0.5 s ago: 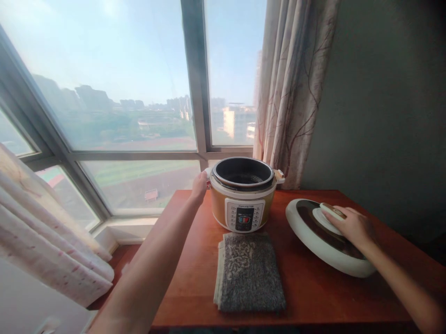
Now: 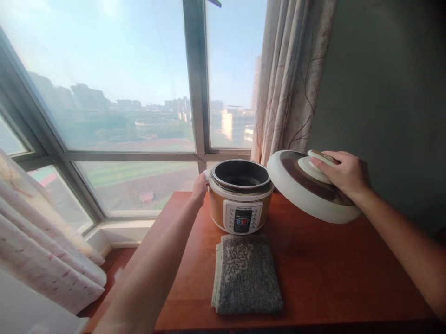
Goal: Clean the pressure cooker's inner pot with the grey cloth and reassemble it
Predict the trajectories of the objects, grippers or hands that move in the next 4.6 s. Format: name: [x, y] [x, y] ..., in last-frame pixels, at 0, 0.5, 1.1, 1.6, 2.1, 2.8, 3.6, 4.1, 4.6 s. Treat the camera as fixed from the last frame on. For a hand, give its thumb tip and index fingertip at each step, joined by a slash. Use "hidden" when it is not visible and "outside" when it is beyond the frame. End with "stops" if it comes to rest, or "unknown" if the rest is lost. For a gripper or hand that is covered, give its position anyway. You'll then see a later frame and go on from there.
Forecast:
white and brown pressure cooker lid: [314, 184] [239, 171] stops
right hand: [312, 158]/[318, 156] [235, 152]/[244, 151] [233, 155]/[241, 152] [232, 155]/[240, 152] [232, 156]/[239, 151] [232, 155]/[240, 152] [233, 155]/[240, 151] [233, 157]/[240, 156] unknown

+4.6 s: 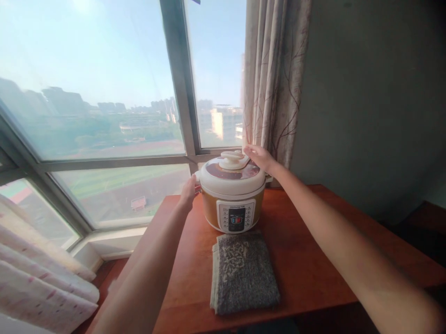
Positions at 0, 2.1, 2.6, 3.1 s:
white and brown pressure cooker lid: [232, 173] [296, 177] [306, 181] [308, 181]
gold and white pressure cooker body: [233, 205] [296, 213] [306, 218] [303, 220]
left hand: [194, 175]/[199, 180] [279, 202]/[263, 184] [289, 209]/[267, 188] [240, 225]/[242, 231]

